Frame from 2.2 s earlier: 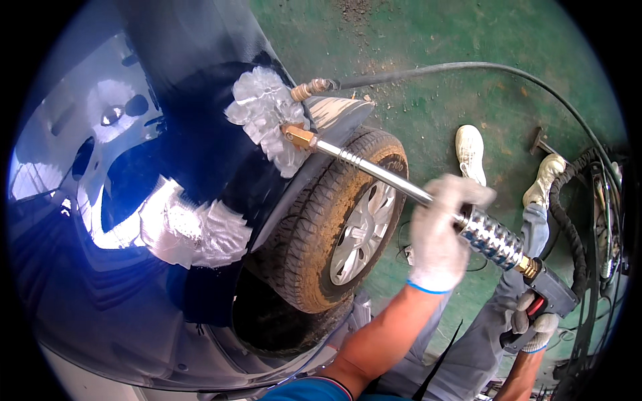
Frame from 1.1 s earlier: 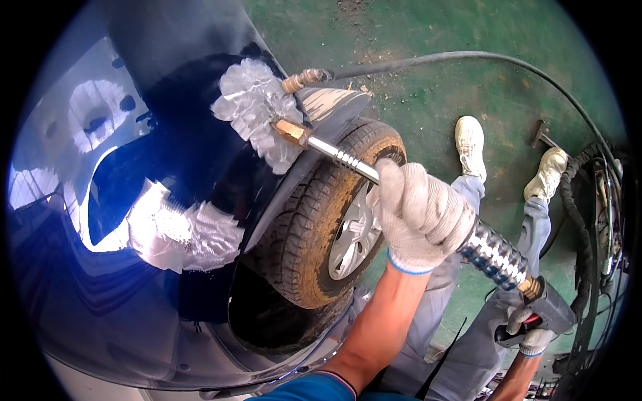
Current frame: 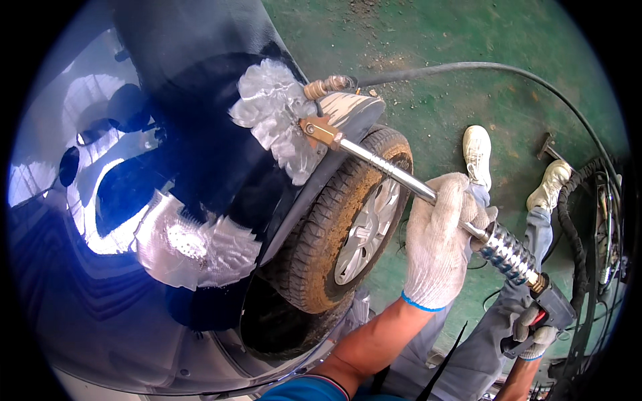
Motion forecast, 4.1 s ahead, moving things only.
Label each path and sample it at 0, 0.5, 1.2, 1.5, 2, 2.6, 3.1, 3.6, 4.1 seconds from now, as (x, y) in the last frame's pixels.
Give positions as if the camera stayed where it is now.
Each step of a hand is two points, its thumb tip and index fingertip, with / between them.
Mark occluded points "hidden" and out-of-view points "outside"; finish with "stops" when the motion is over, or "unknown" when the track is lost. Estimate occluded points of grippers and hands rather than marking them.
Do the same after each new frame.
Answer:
left hand: (458, 182)/(467, 181) (456, 182)/(464, 184) (448, 178)/(463, 178) (448, 180)/(464, 179) (450, 180)/(464, 180) (449, 183)/(462, 179) (464, 189)/(473, 180) (432, 156)/(447, 147) (379, 128)/(404, 120)
right hand: (541, 334)/(527, 331) (540, 337)/(526, 329) (539, 336)/(525, 331) (539, 337)/(526, 331) (538, 336)/(526, 331) (538, 337)/(527, 326) (542, 339)/(532, 322) stops

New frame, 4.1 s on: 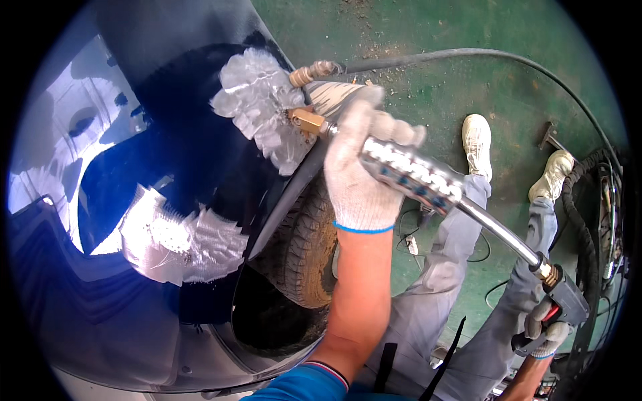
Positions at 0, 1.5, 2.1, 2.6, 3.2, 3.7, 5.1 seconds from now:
chrome slide hammer dent puller with pistol grip: (433, 187) (431, 206) (436, 212) (443, 207) (435, 203) (445, 193) (508, 145)
left hand: (368, 121)/(394, 111) (481, 203)/(483, 190) (471, 197)/(475, 177) (486, 203)/(490, 180) (447, 177)/(460, 174) (440, 152)/(469, 174) (304, 198)/(313, 139)
right hand: (551, 335)/(539, 320) (531, 332)/(520, 316) (537, 338)/(525, 317) (542, 338)/(529, 322) (543, 329)/(528, 315) (553, 328)/(536, 317) (525, 309)/(510, 271)

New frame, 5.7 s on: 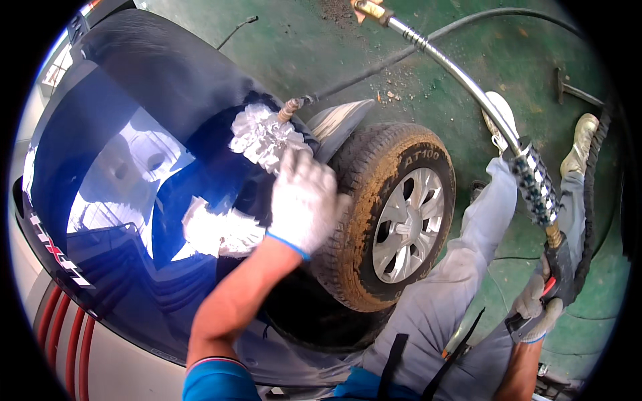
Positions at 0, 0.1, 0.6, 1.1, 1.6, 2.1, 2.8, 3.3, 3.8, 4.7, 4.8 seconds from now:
chrome slide hammer dent puller with pistol grip: (490, 108) (489, 119) (432, 222) (415, 213) (410, 205) (411, 198) (420, 201) (421, 200) (404, 214) (430, 217) (431, 217)
left hand: (350, 199)/(336, 168) (399, 221)/(386, 180) (410, 176)/(430, 182) (381, 167)/(403, 172) (374, 159)/(396, 165) (375, 157)/(399, 161) (396, 164)/(427, 165) (430, 184)/(434, 164) (352, 165)/(377, 201) (393, 179)/(420, 183) (391, 182)/(419, 186)
right hand: (560, 303)/(548, 262) (560, 312)/(546, 273) (535, 351)/(525, 335) (528, 337)/(519, 320) (532, 335)/(521, 320) (535, 338)/(524, 320) (538, 336)/(531, 309) (545, 334)/(535, 310) (533, 339)/(537, 325) (546, 336)/(537, 318) (545, 338)/(536, 319)

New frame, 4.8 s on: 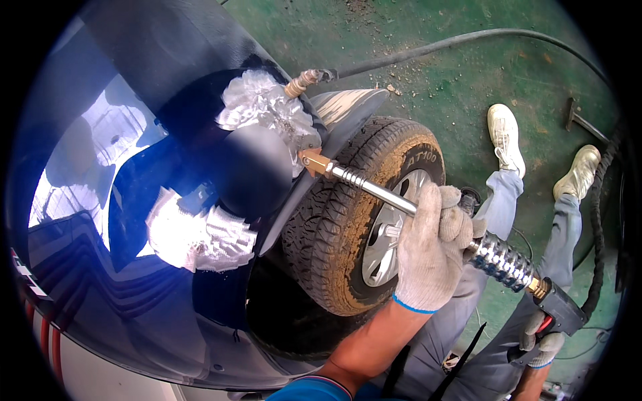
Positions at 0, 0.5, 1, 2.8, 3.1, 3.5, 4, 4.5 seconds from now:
chrome slide hammer dent puller with pistol grip: (446, 229) (446, 231) (450, 232) (494, 232) (528, 206) (495, 26) outside (422, 4)
left hand: (422, 190)/(453, 198) (417, 194)/(449, 200) (439, 196)/(462, 191) (451, 179)/(494, 202) (456, 142)/(542, 166) outside outside (349, 8)/outside

